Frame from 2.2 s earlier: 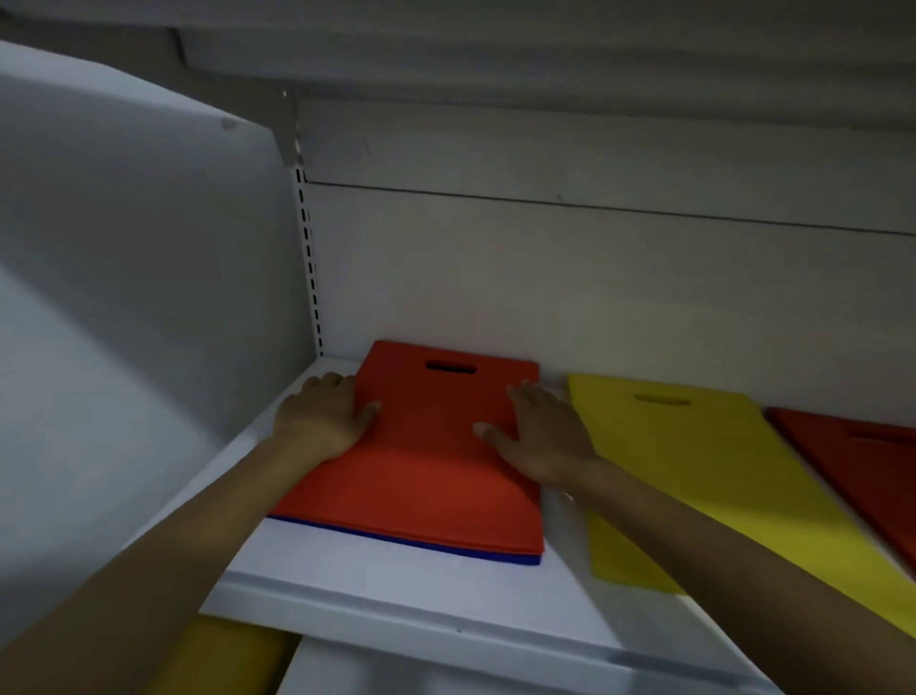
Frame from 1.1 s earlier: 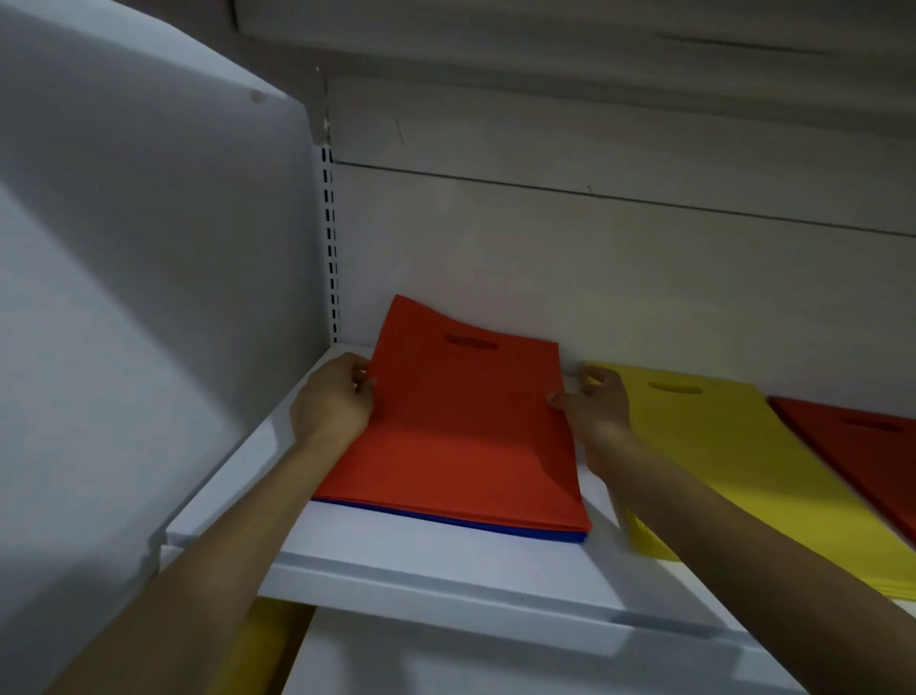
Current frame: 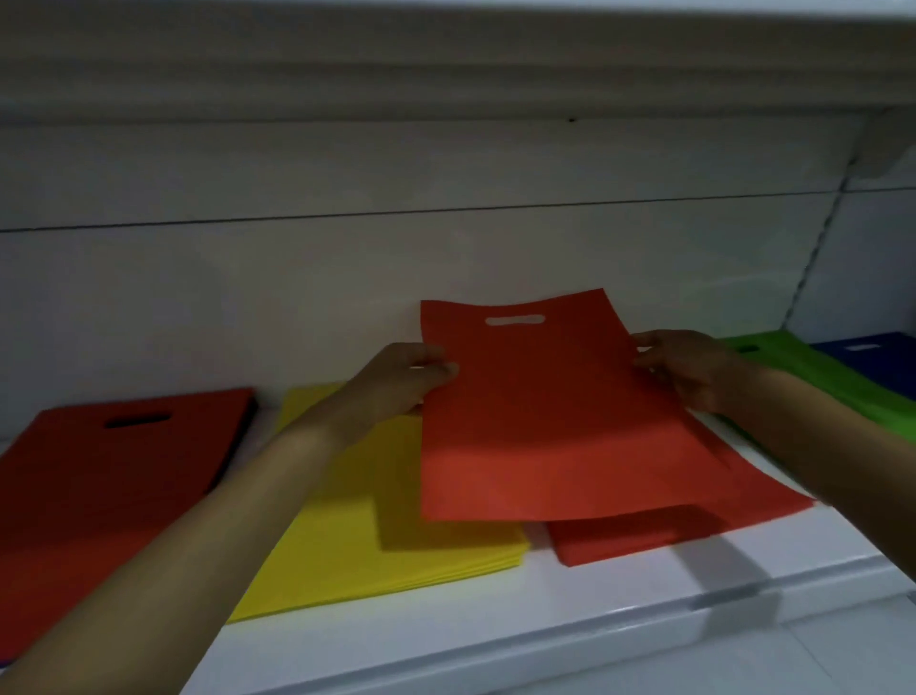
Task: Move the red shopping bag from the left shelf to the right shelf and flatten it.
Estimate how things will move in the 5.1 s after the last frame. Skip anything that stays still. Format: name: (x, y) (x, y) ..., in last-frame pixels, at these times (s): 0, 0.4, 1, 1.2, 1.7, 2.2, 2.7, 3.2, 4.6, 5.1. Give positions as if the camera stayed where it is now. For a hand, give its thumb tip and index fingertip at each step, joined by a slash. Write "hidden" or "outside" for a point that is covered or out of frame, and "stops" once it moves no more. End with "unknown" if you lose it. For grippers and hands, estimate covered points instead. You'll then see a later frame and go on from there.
red shopping bag: (547, 413) (616, 442) (607, 459) (604, 458) (593, 433) stops
red shopping bag: (100, 494) (100, 494) (100, 494) (100, 494) (100, 494) (100, 494) (100, 494) (100, 494) (147, 470) (431, 412)
left hand: (452, 360)/(448, 346) (555, 421)/(530, 394) (554, 409)/(546, 397) (549, 400)/(539, 397) (503, 389)/(479, 342) (313, 422)/(295, 363) (70, 474)/(57, 418) (29, 482)/(22, 451) outside (306, 309)/(301, 318)
right hand: (625, 369)/(604, 346) (687, 381)/(682, 375) (656, 398)/(664, 400) (649, 392)/(645, 390) (561, 394)/(558, 358) (389, 405)/(395, 362) (171, 454)/(202, 411) (156, 469)/(209, 429) (243, 371)/(232, 384) (508, 324)/(508, 337)

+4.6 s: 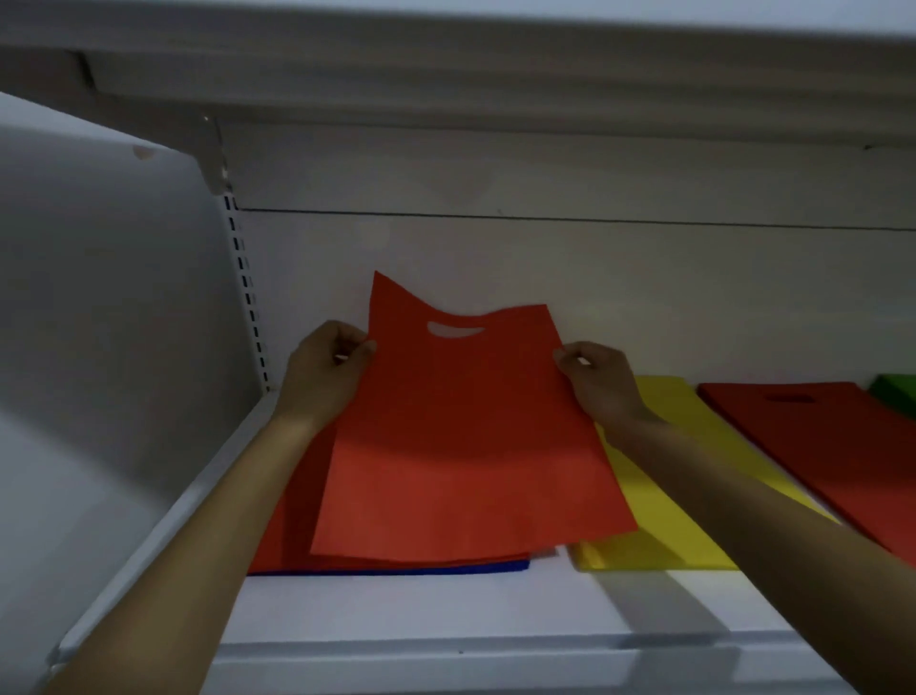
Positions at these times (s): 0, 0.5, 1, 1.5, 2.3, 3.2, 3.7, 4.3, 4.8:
red shopping bag: (465, 430) (720, 410) (868, 465) (837, 482) (831, 480) (800, 444) stops
left hand: (366, 341)/(364, 345) (636, 302)/(634, 310) (794, 363)/(788, 372) (767, 406)/(761, 415) (832, 396)/(856, 409) (803, 374)/(770, 354) (567, 378)/(541, 358) (316, 412)/(312, 408) (322, 418)/(301, 427)
right hand: (552, 352)/(546, 362) (811, 336)/(804, 349) outside (915, 404)/(909, 415) (915, 416)/(909, 407) (892, 385)/(882, 365) (702, 388)/(690, 344) (481, 424)/(498, 396) (465, 425)/(492, 419)

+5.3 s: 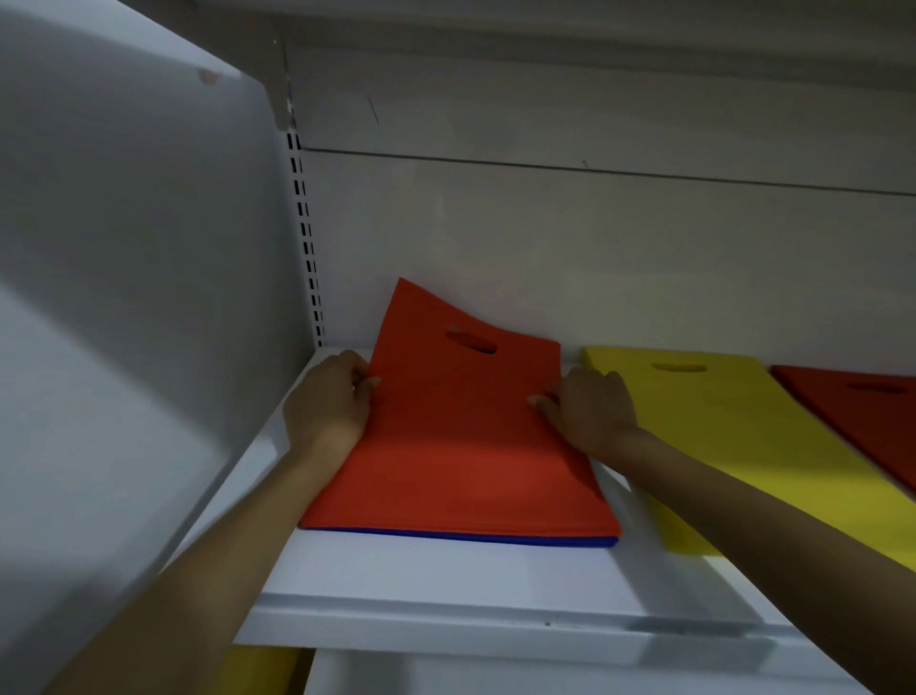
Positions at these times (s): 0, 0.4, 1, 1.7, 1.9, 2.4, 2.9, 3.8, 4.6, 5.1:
red shopping bag: (461, 423) (464, 414) (475, 407) (749, 440) outside outside outside (910, 480) (910, 476) (854, 410)
left hand: (373, 371)/(367, 376) (364, 363)/(363, 373) (380, 320)/(381, 326) (652, 343)/(643, 351) (809, 406)/(794, 412) outside outside (861, 417)/(856, 422) outside/(871, 394) (865, 422)/(814, 383)
right hand: (531, 393)/(551, 393) (547, 379)/(552, 379) (585, 357)/(581, 363) outside outside outside outside outside outside outside

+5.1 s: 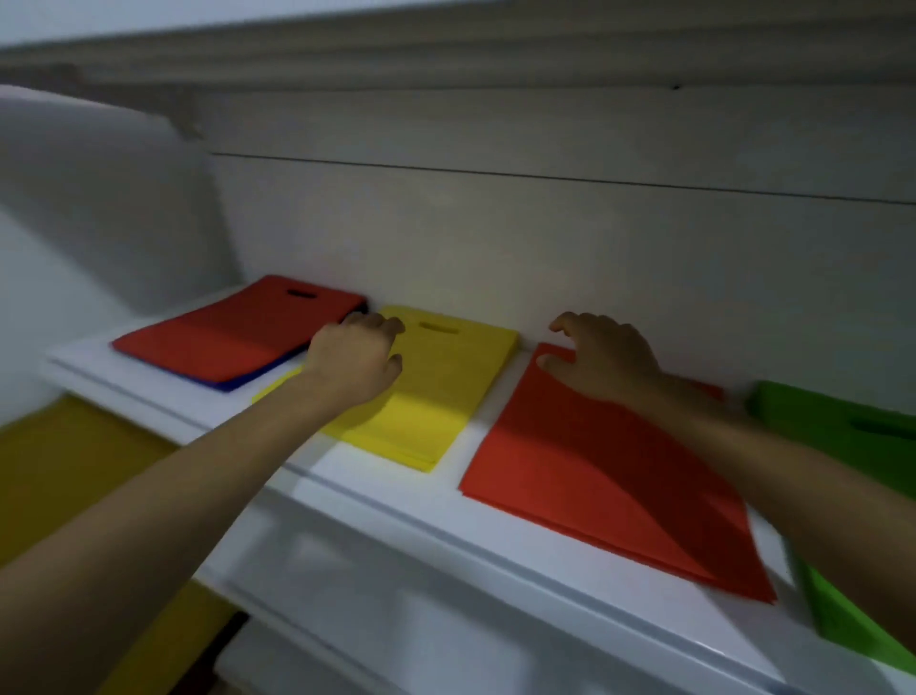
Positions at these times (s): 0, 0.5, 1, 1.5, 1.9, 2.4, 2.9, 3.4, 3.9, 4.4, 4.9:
red shopping bag: (243, 330) (243, 330) (243, 330) (243, 330) (243, 330) (243, 339) (233, 323) (209, 294) (223, 355) (302, 607) (446, 589)
left hand: (406, 353)/(402, 324) (106, 404)/(103, 370) outside (126, 335)/(135, 307) (187, 308)/(187, 301) (194, 308)/(207, 310) (186, 297)/(184, 303) (158, 273)/(164, 279) (201, 306)/(195, 305) (278, 475)/(248, 485) (377, 470)/(383, 471)
right hand: (540, 353)/(554, 319) (288, 374)/(304, 344) (47, 391)/(80, 351) (219, 330)/(254, 308) (280, 327)/(329, 318) (282, 327)/(319, 333) (271, 333)/(311, 319) (250, 322)/(247, 347) (253, 409)/(234, 428) outside outside

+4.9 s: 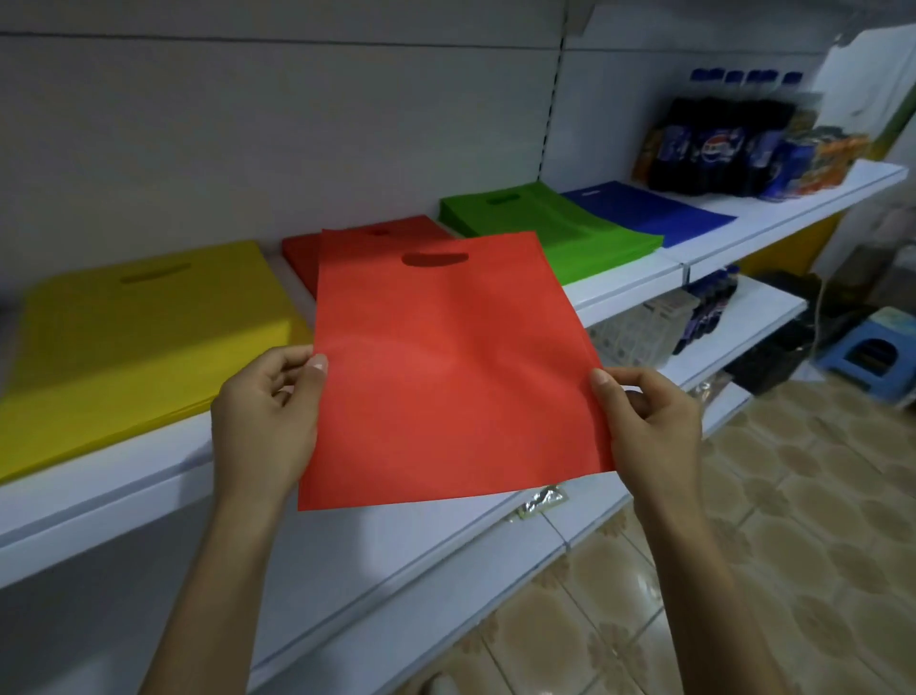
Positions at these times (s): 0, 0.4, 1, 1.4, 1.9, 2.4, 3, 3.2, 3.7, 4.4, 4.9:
red shopping bag: (447, 365) (432, 272) (415, 276) (412, 276) (409, 280) (372, 270) stops
left hand: (318, 356)/(325, 351) (340, 262)/(330, 246) (332, 274)/(314, 265) (349, 287)/(324, 284) (352, 316)/(342, 330) (357, 244)/(305, 223) outside outside outside outside outside
right hand: (597, 369)/(588, 384) (539, 253)/(537, 267) (499, 247)/(503, 250) (490, 265)/(491, 264) (495, 274)/(502, 288) (436, 232)/(413, 197) (35, 404)/outside outside outside outside outside

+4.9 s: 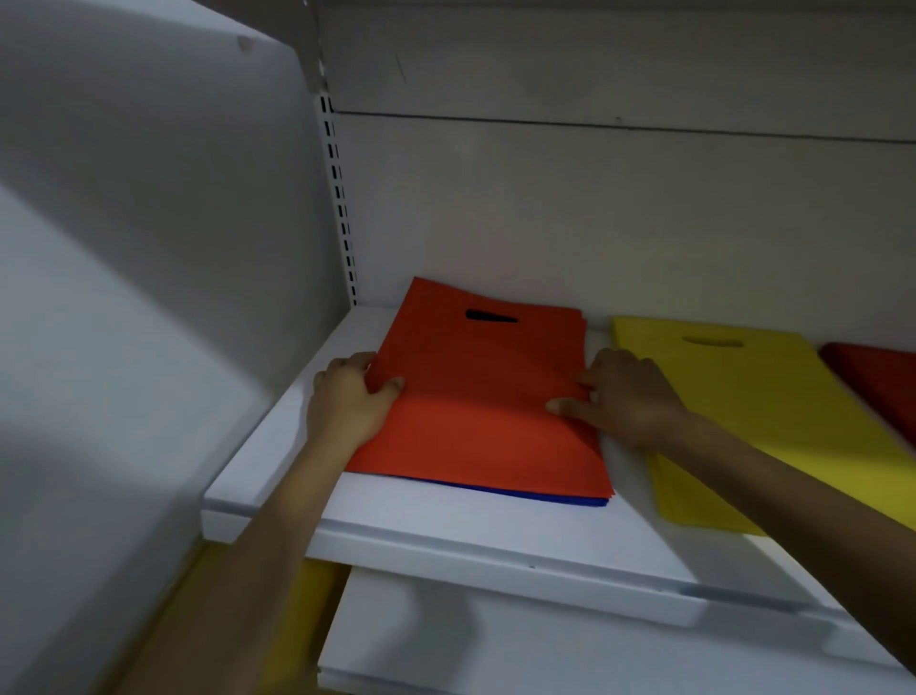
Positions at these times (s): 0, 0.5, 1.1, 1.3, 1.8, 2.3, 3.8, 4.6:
red shopping bag: (484, 394) (470, 390) (701, 336) outside outside outside outside outside
left hand: (406, 375)/(379, 355) (367, 366)/(378, 339) (530, 308)/(543, 263) (727, 357)/(746, 311) outside outside outside (866, 668)/(809, 564)
right hand: (546, 401)/(565, 375) (562, 365)/(583, 353) (872, 354)/(881, 362) outside outside outside outside outside

